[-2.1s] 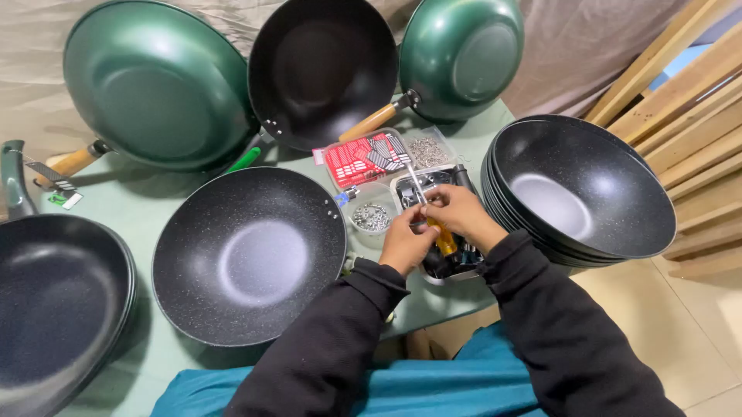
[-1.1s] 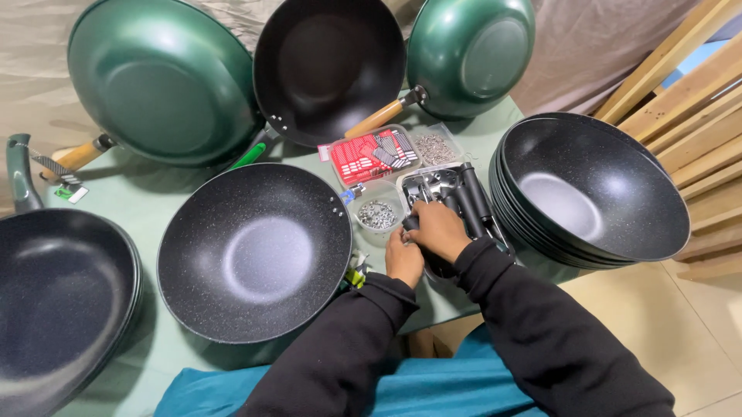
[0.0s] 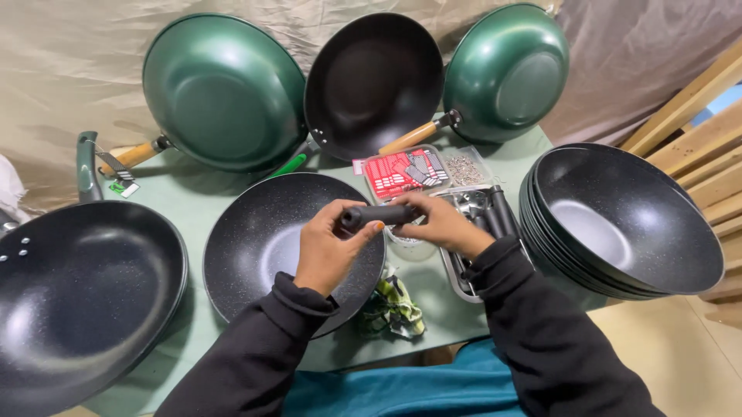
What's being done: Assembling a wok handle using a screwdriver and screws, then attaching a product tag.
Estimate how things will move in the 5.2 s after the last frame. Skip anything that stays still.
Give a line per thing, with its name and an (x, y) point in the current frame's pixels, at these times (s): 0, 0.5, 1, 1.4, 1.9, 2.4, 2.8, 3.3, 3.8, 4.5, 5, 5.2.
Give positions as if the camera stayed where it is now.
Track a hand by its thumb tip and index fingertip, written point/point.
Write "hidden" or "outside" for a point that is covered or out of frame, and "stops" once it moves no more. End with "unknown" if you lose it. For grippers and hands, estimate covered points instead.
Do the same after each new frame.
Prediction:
black tubular wok handle: (380, 215) (360, 218) (366, 224) (328, 194) (337, 210) (339, 203) (356, 203) (431, 185) (417, 192) (417, 204) (409, 211) (410, 211)
left hand: (384, 227)/(365, 211) (374, 227)/(364, 207) (374, 245)/(372, 220) (311, 187)/(273, 166) (321, 206)/(335, 223) (304, 194)/(301, 194) (333, 204)/(325, 184) (375, 222)/(373, 208) (396, 232)/(384, 196) (386, 256)/(386, 213) (381, 262)/(386, 217) (379, 262)/(384, 217)
right hand: (394, 230)/(390, 203) (367, 210)/(355, 190) (348, 225)/(342, 195) (355, 216)/(348, 186) (329, 217)/(337, 194) (362, 215)/(358, 191) (366, 221)/(364, 193) (430, 203)/(434, 187) (401, 207)/(409, 196) (399, 226)/(408, 214) (393, 234)/(398, 223) (395, 233)/(399, 222)

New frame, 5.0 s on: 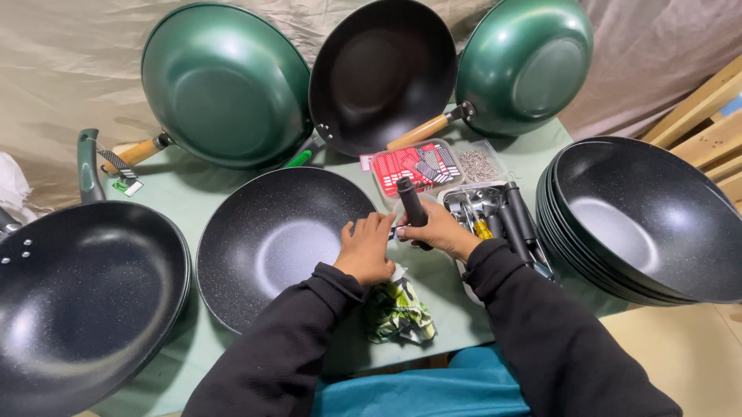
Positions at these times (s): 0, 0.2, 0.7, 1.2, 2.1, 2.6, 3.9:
black tubular wok handle: (414, 211) (416, 210) (413, 212) (421, 210) (419, 213) (427, 206) (441, 224)
left hand: (385, 264)/(391, 216) (383, 263)/(389, 217) (383, 263)/(389, 218) (383, 263)/(390, 219) (394, 247)/(392, 224) (399, 241)/(397, 228) (399, 242)/(397, 225)
right hand: (398, 234)/(403, 223) (399, 233)/(404, 222) (399, 236)/(403, 225) (406, 233)/(410, 221) (405, 234)/(408, 224) (416, 227)/(420, 215) (442, 237)/(437, 222)

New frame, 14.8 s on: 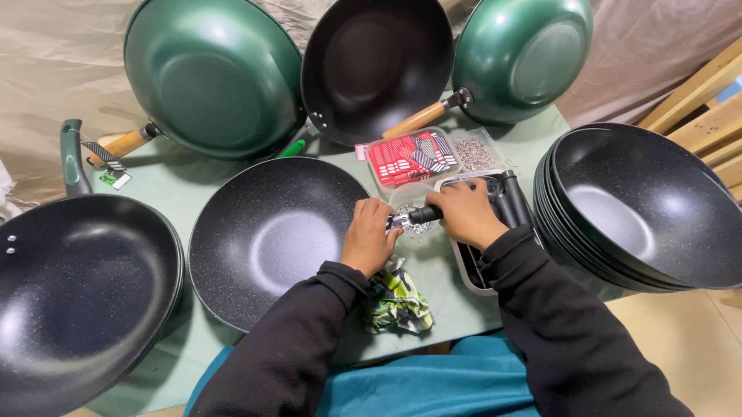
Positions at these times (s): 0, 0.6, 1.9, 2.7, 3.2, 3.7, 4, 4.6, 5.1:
right hand: (446, 222)/(431, 203) (447, 222)/(433, 203) (440, 224)/(431, 207) (441, 224)/(431, 207) (429, 227)/(419, 211) (441, 223)/(432, 208) (430, 227)/(420, 212) (441, 224)/(430, 208) (430, 229)/(418, 209)

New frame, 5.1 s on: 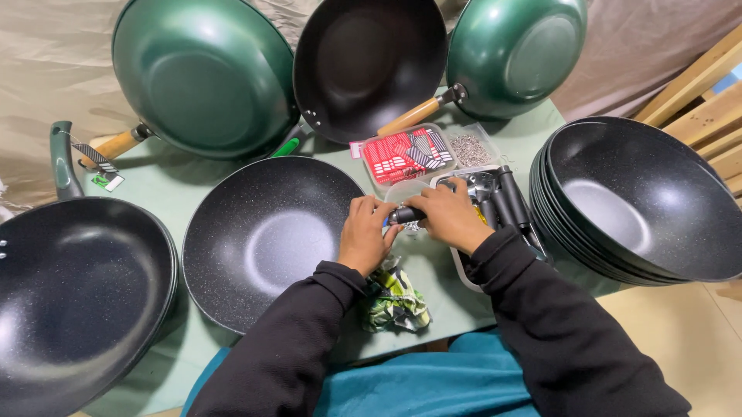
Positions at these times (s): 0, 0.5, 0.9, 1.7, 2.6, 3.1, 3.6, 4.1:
black tubular wok handle: (422, 212) (438, 209) stops
long metal eye bolt: hidden hidden hidden hidden (499, 161) (365, 207) (314, 206) (324, 203)
dark green handle end cap: hidden hidden hidden (463, 209) (504, 152) (383, 204) (335, 219) (298, 185)
left hand: (398, 228)/(392, 208) (400, 228)/(394, 208) (400, 227)/(394, 208) (399, 224)/(392, 207) (405, 198)/(382, 162) (326, 214)/(334, 208) (319, 197)/(270, 153) (303, 197)/(289, 173)
right hand: (425, 225)/(412, 205) (481, 212)/(460, 177) (470, 217)/(469, 204) (450, 222)/(464, 213) (500, 154)/(505, 139) (388, 212)/(394, 192) (346, 235)/(336, 236) (340, 225)/(330, 231)

